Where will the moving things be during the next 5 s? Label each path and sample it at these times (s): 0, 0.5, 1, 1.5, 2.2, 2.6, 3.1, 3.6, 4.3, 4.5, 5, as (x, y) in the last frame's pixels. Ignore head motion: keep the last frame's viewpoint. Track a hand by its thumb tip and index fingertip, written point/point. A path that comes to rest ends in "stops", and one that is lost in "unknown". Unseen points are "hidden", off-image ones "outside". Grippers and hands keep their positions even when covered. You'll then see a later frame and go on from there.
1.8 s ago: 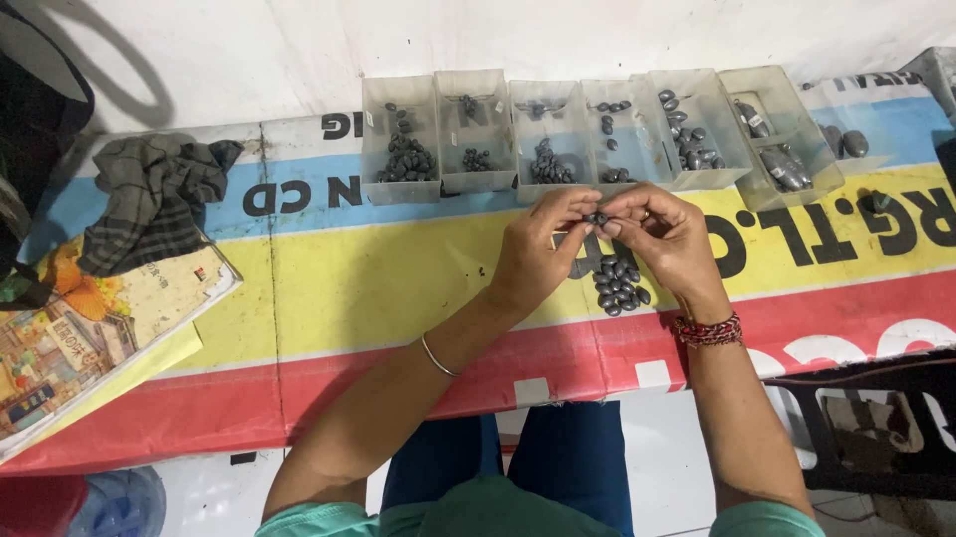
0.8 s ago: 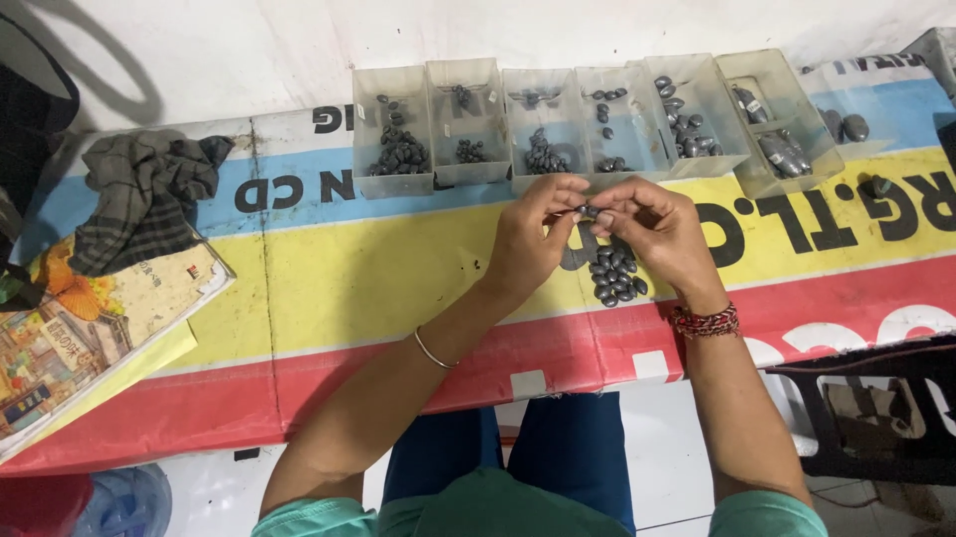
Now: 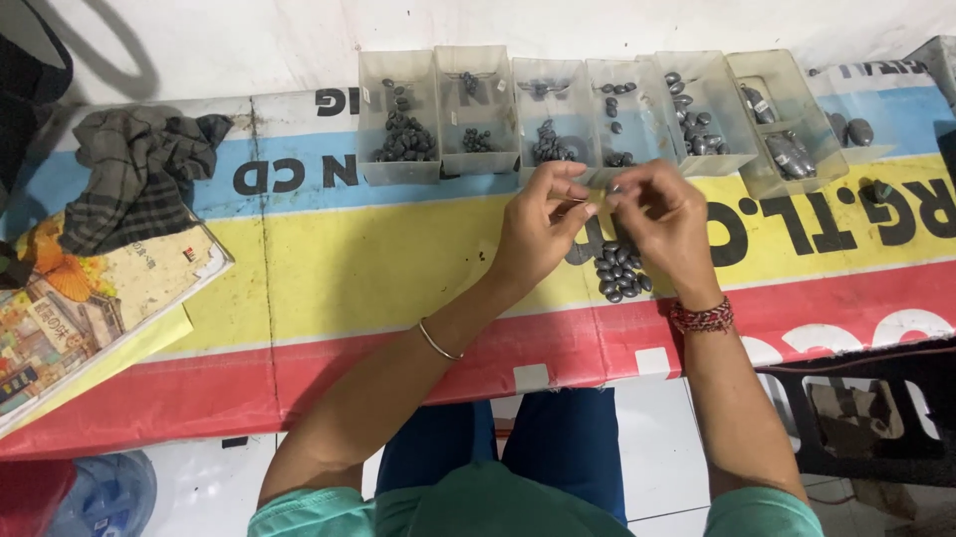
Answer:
dark oval lead sinker: hidden hidden (595, 248) (587, 239) (598, 214) (600, 209) (599, 210) (601, 208) (599, 210) (594, 206) hidden
dark oval lead sinker: hidden hidden (607, 249) (601, 238) (611, 212) (613, 208) (608, 210) (612, 209) (610, 213) (605, 208) (650, 172)
left hand: (589, 205)/(581, 168) (607, 256)/(630, 240) (590, 255)/(601, 239) (580, 246)/(586, 233) (595, 219)/(598, 203) (598, 213)/(604, 196) (597, 213)/(605, 195) (596, 211)/(603, 184) (595, 210)/(599, 180) (584, 206)/(593, 183) (601, 234)/(611, 211)
right hand: (609, 200)/(611, 181) (652, 167)/(650, 158) (621, 254)/(617, 246) (604, 249)/(600, 233) (610, 224)/(616, 199) (613, 214)/(616, 193) (608, 221)/(617, 194) (612, 216)/(615, 194) (605, 221)/(609, 200) (598, 222)/(598, 196) (653, 164)/(656, 151)

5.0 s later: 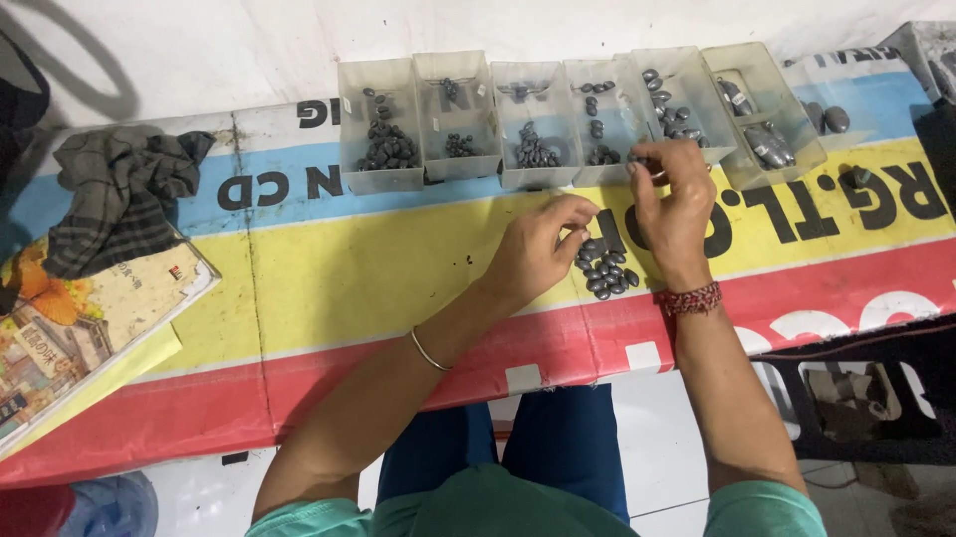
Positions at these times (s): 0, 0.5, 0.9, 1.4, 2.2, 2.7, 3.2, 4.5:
dark oval lead sinker: hidden hidden (574, 254) (568, 225) (586, 212) (585, 208) (544, 193) (569, 192)
dark oval lead sinker: hidden hidden hidden (579, 227) (597, 214) (596, 212) hidden hidden
left hand: (586, 232)/(594, 209) (584, 256)/(602, 252) (570, 260)/(575, 248) (574, 232)/(575, 217) (588, 215)/(588, 201) (580, 210)/(587, 197) (546, 195)/(545, 184) (567, 196)/(570, 176)
right hand: (634, 160)/(636, 147) (639, 162)/(639, 156) (606, 236)/(594, 228) (580, 246)/(575, 222) (596, 231)/(601, 202) (599, 221)/(601, 201) (552, 257)/(545, 241) (591, 197)/(598, 172)

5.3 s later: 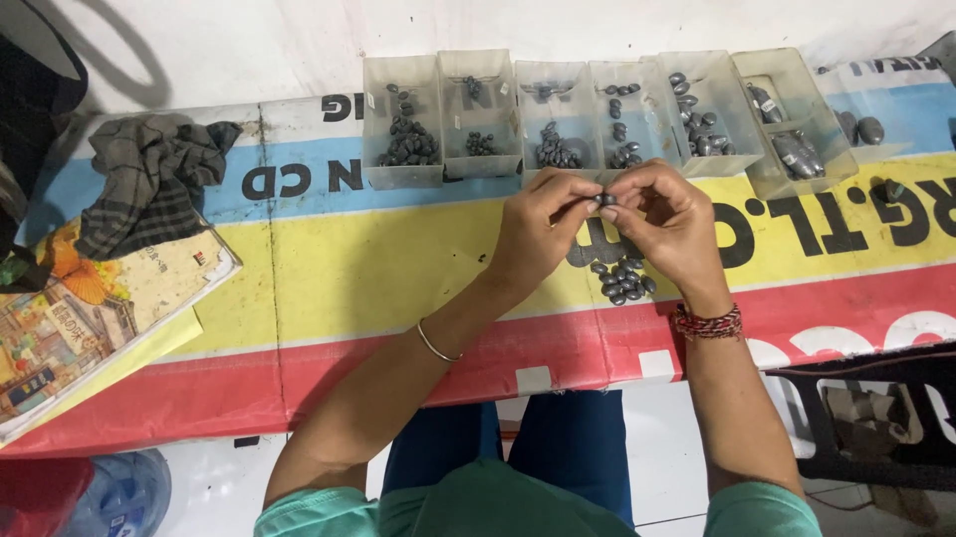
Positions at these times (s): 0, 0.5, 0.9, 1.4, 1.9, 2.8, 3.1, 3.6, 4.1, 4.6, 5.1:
dark oval lead sinker: hidden hidden hidden (626, 262) (614, 227) (614, 213) stops
left hand: (591, 199)/(597, 186) (597, 210)/(600, 170) (601, 269)/(616, 252) (579, 241)/(587, 239) (596, 217)/(602, 206) (602, 215)/(599, 197) (604, 216)/(605, 199) (601, 213)/(602, 195) (603, 214)/(606, 195) (599, 206)/(606, 191) (605, 212)/(608, 196)
right hand: (601, 211)/(612, 189) (613, 188)/(611, 174) (664, 157)/(670, 142) (636, 271)/(633, 255) (618, 238)/(612, 223) (614, 227)/(617, 203) (615, 222)/(619, 199) stops

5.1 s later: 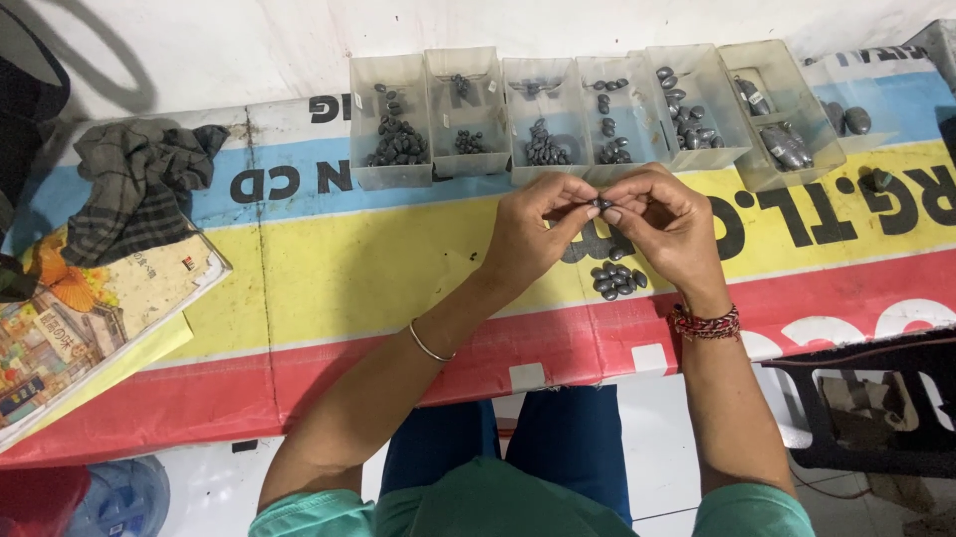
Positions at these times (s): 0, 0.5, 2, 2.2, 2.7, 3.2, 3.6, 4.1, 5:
dark oval lead sinker: hidden hidden (625, 256) (627, 248) (603, 187) (595, 198) (596, 200) (597, 200) (620, 163)
left hand: (593, 206)/(595, 190) (582, 203)/(579, 175) (597, 277)/(601, 262) (603, 278)/(599, 264) (590, 195)/(592, 177) (584, 196)/(587, 178) (580, 197)/(587, 186) (579, 195)/(588, 184) (593, 218)/(599, 184)
right hand: (604, 212)/(607, 191) (586, 212)/(588, 192) (633, 267)/(628, 247) (631, 251)/(625, 234) (603, 200)/(606, 172) (589, 210)/(599, 187) (590, 210)/(600, 189) (592, 210)/(598, 186) (622, 165)/(622, 150)

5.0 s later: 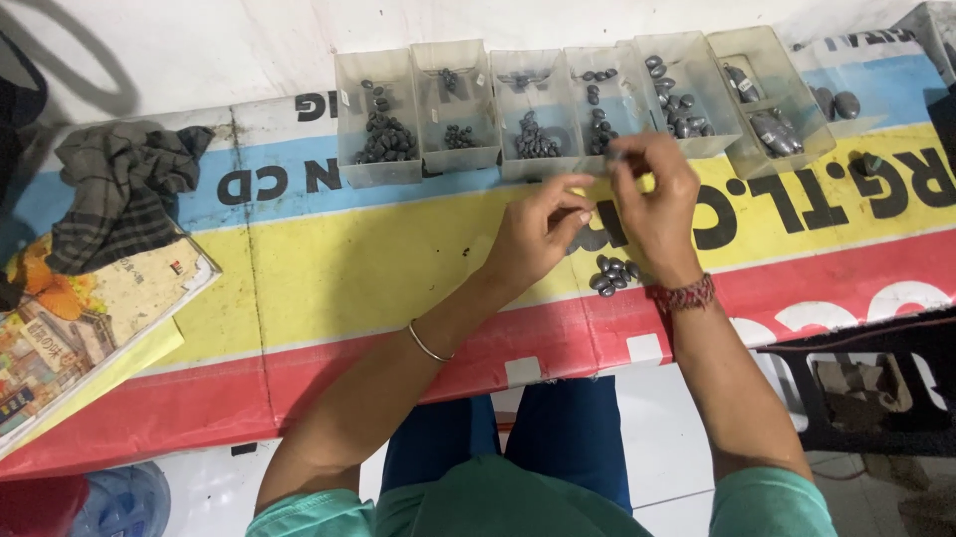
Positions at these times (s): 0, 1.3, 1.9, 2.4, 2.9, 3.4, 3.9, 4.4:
dark oval lead sinker: hidden (587, 220) (589, 206) (588, 205) (586, 205) (578, 208) (630, 165) hidden
dark oval lead sinker: hidden (598, 226) (598, 207) (599, 207) (596, 209) (588, 206) (640, 165) hidden
left hand: (585, 212)/(590, 177) (584, 228)/(578, 218) (593, 213)/(592, 189) (587, 212)/(589, 191) (585, 209)/(587, 188) (572, 214)/(579, 189) (584, 234)/(592, 218) (604, 285)/(613, 268)
right hand: (613, 158)/(612, 143) (598, 242)/(596, 219) (596, 224)/(602, 199) (596, 220)/(603, 198) (594, 220)/(598, 199) (583, 218)/(583, 196) (633, 173)/(632, 156) (643, 173)/(645, 176)

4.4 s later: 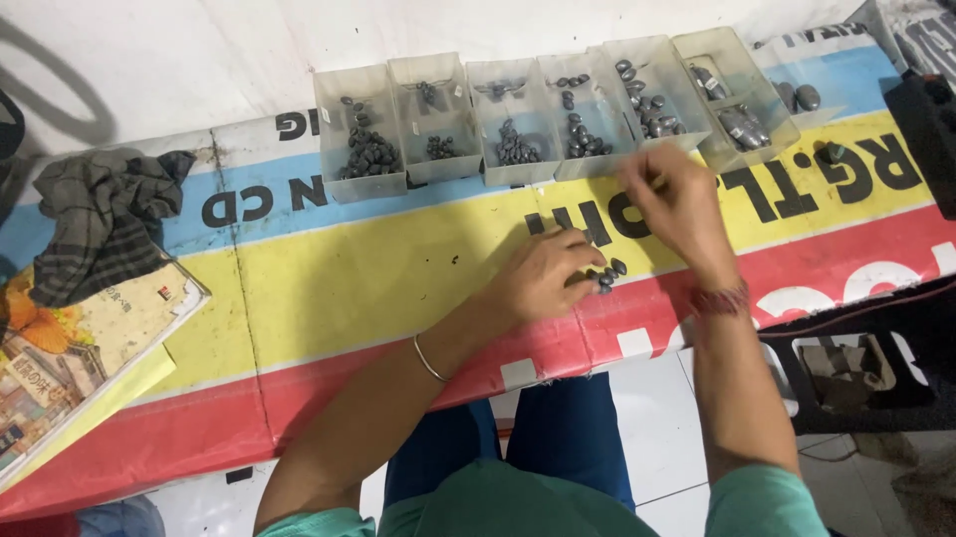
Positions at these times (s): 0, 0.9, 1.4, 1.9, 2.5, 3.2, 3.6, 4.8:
dark oval lead sinker: hidden (572, 194) (569, 202) (570, 204) (575, 198) (562, 199) (595, 151) hidden
left hand: (593, 284)/(601, 267) (557, 211)/(558, 186) (561, 208)/(559, 180) (559, 210)/(564, 174) (561, 212)/(563, 179) (557, 208)/(554, 182) (573, 220)/(573, 191) (558, 231)/(559, 224)
right hand: (623, 174)/(625, 177) (573, 210)/(568, 175) (568, 217)/(568, 187) (569, 219)/(571, 192) (567, 210)/(574, 187) (561, 217)/(559, 187) (603, 157)/(595, 137) (606, 287)/(591, 273)

